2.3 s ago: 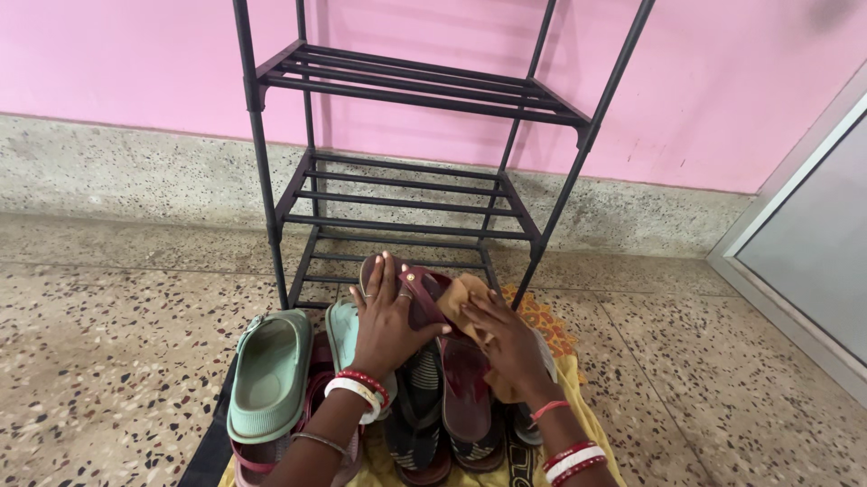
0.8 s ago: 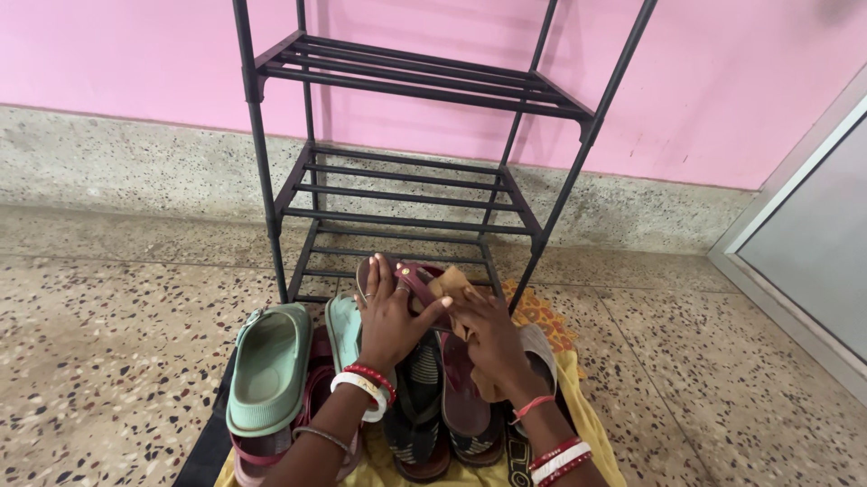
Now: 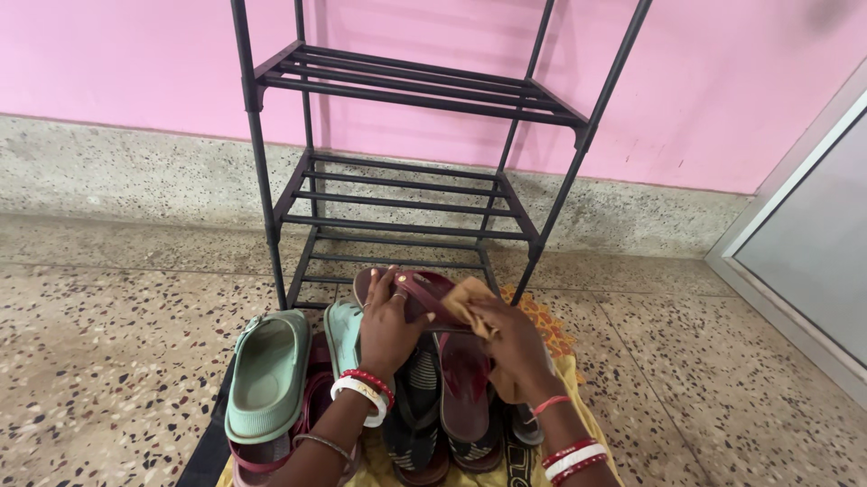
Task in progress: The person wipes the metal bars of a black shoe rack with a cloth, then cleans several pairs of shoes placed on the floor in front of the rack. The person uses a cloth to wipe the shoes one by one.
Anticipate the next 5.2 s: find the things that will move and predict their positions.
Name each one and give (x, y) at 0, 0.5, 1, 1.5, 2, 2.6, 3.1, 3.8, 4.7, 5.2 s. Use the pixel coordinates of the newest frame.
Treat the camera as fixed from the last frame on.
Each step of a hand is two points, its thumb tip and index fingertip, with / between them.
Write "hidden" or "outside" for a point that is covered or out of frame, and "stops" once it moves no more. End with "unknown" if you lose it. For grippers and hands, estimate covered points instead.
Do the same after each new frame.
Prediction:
maroon flip-flop: (428, 296) (436, 303) (435, 299) (444, 307) (440, 306) (440, 305) (438, 303) (446, 309) (440, 303) (435, 298)
tan cloth: (470, 303) (417, 295) (489, 285) (476, 270) (468, 281) (468, 289) (464, 298) (478, 272) (486, 307) (471, 310)
left hand: (430, 317)/(408, 297) (421, 316)/(408, 307) (452, 324)/(405, 297) (472, 341)/(423, 290) (465, 328)/(424, 294) (450, 330)/(428, 304) (450, 329)/(428, 307) (481, 364)/(443, 321) (449, 327)/(421, 301) (437, 324)/(421, 302)
right hand: (490, 338)/(472, 305) (457, 326)/(424, 293) (515, 310)/(505, 267) (487, 298)/(496, 250) (483, 302)/(476, 261) (487, 328)/(468, 289) (481, 333)/(456, 298) (493, 290)/(491, 251) (510, 337)/(486, 310) (487, 350)/(468, 314)

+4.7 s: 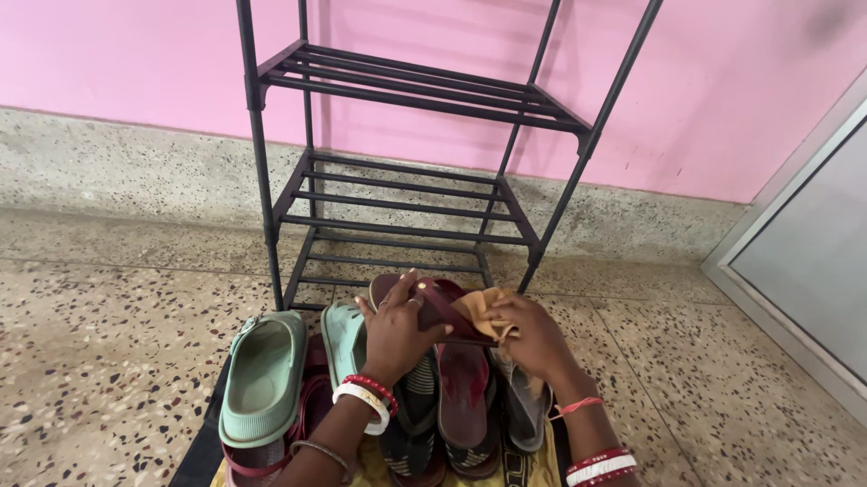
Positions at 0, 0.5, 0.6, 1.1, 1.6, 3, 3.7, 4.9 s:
maroon flip-flop: (439, 306) (433, 301) (432, 301) (433, 305) (443, 305) (431, 309) (441, 323) (426, 322)
tan cloth: (485, 311) (469, 314) (476, 312) (466, 311) (433, 289) (452, 311) (445, 321) (464, 320)
left hand: (447, 331)/(419, 304) (436, 327)/(419, 304) (432, 322)/(417, 294) (432, 323)/(421, 303) (435, 320)/(425, 300) (430, 319)/(426, 306) (420, 313)/(405, 304) (419, 323)/(404, 309)
right hand: (508, 341)/(485, 314) (485, 354)/(466, 317) (498, 350)/(478, 319) (477, 345)/(464, 311) (460, 330)/(445, 297) (469, 340)/(457, 292) (465, 344)/(439, 302) (479, 342)/(465, 326)

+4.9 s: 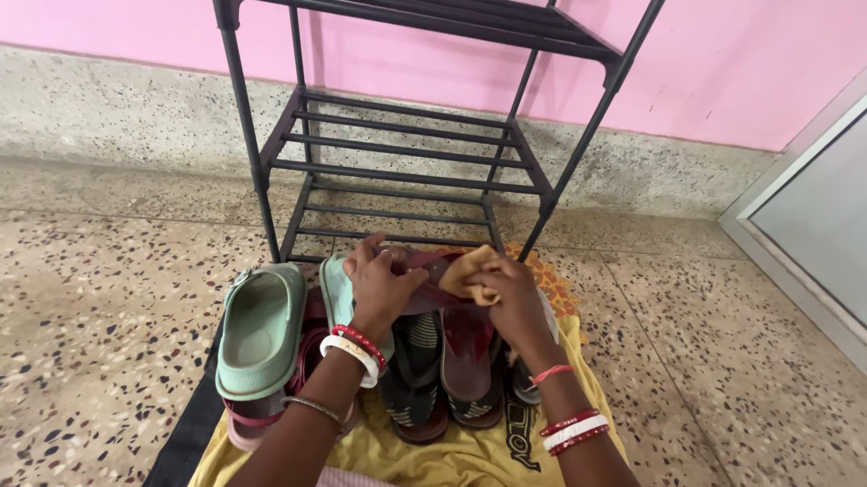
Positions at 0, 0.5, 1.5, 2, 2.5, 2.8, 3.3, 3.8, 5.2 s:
maroon flip-flop: (429, 276) (433, 290) (451, 288) (455, 287) (450, 290) (449, 290) (450, 294) (439, 312) (447, 304)
tan cloth: (469, 273) (446, 268) (480, 274) (449, 253) (505, 278) (457, 263) (494, 274) (451, 267) (484, 288)
left hand: (422, 276)/(407, 262) (428, 291)/(424, 274) (435, 299)/(426, 288) (436, 304)/(441, 288) (439, 308)/(439, 283) (436, 316)/(437, 281) (446, 322)/(431, 280) (448, 320)/(413, 270) (434, 341)/(414, 278)
right hand: (484, 296)/(470, 279) (462, 291)/(435, 262) (497, 302)/(481, 262) (446, 303)/(433, 257) (510, 304)/(507, 262) (448, 300)/(446, 258) (504, 296)/(498, 263) (467, 283)/(461, 241) (485, 305)/(493, 269)

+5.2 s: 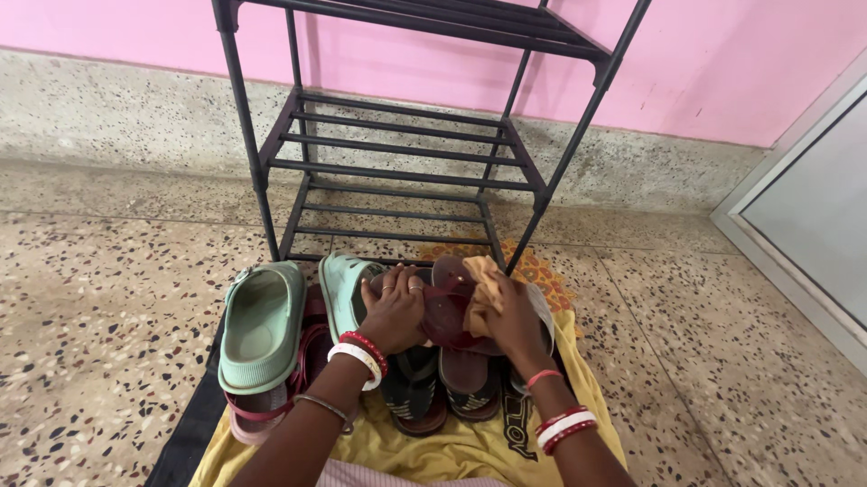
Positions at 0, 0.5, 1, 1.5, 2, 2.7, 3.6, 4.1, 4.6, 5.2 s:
maroon flip-flop: (446, 306) (436, 279) (431, 273) (433, 266) (435, 270) stops
tan cloth: (482, 289) (440, 257) (443, 266) (472, 268) (478, 267) (481, 257) (449, 249) (477, 253) (438, 255) (438, 257)
left hand: (433, 343)/(413, 280) (441, 308)/(396, 253) (440, 300)/(395, 248) (436, 295)/(396, 244) (438, 297)/(402, 248) (436, 285)/(396, 254) (432, 275)/(398, 255) (407, 276)/(401, 262) (406, 281)/(399, 264) (416, 279)/(401, 258)
right hand: (483, 305)/(490, 270) (459, 292)/(451, 257) (465, 301)/(446, 275) (487, 301)/(476, 278) (483, 301)/(479, 277) (497, 282)/(488, 254) (463, 281)/(454, 251) (486, 281)/(479, 251) (452, 290)/(445, 261) (447, 294)/(435, 262)

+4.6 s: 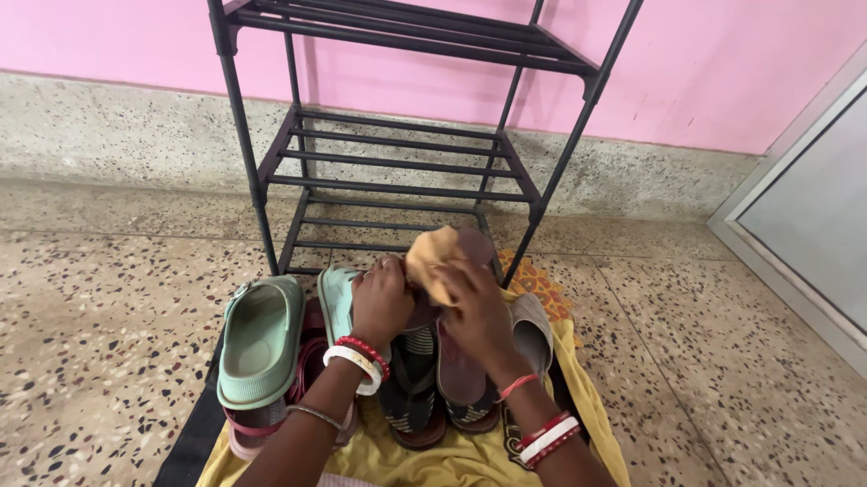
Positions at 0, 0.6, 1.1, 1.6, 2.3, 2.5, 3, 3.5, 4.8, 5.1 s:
maroon flip-flop: (439, 279) (437, 274) (435, 282) (448, 293) (437, 286) (439, 278) (438, 275) (432, 270) (434, 255) (422, 252)
tan cloth: (433, 261) (434, 263) (442, 251) (493, 272) (474, 267) (457, 255) (476, 253) (429, 260) (450, 282) (429, 285)
left hand: (402, 288)/(396, 271) (413, 285)/(398, 265) (442, 307)/(414, 271) (443, 304)/(420, 275) (434, 297)/(407, 261) (425, 294)/(399, 267) (424, 283)/(402, 263) (411, 287)/(395, 272) (420, 267)/(407, 266) (409, 263)/(400, 262)
right hand: (448, 296)/(440, 267) (443, 300)/(430, 269) (460, 288)/(450, 252) (502, 298)/(494, 264) (486, 297)/(477, 271) (471, 284)/(465, 256) (486, 284)/(478, 251) (445, 304)/(428, 269) (464, 295)/(444, 273) (442, 308)/(420, 288)

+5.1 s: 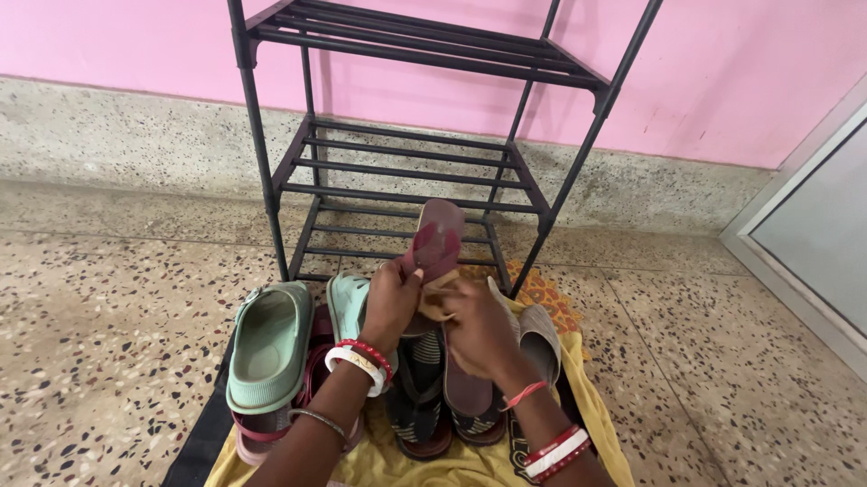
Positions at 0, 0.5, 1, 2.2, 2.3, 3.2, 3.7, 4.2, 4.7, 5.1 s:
maroon flip-flop: (432, 262) (447, 278) (451, 299) (463, 297) (463, 301) (454, 281) (457, 287) (453, 286) (452, 283) (444, 290)
tan cloth: (439, 296) (435, 271) (463, 291) (481, 290) (482, 290) (480, 270) (502, 278) (443, 271) (496, 264) (474, 273)
left hand: (419, 273)/(410, 272) (430, 292)/(412, 281) (447, 303)/(426, 282) (462, 321)/(465, 303) (461, 320)/(469, 298) (452, 322)/(450, 307) (449, 302)/(438, 288) (444, 295)/(434, 282) (442, 285)/(423, 275) (432, 276)/(412, 267)
right hand: (451, 319)/(430, 299) (456, 302)/(443, 272) (482, 307)/(464, 281) (483, 304)/(485, 271) (486, 301)/(487, 273) (491, 285)/(491, 252) (509, 294)/(508, 269) (457, 299)/(452, 265) (491, 294)/(499, 261) (479, 305)/(477, 284)

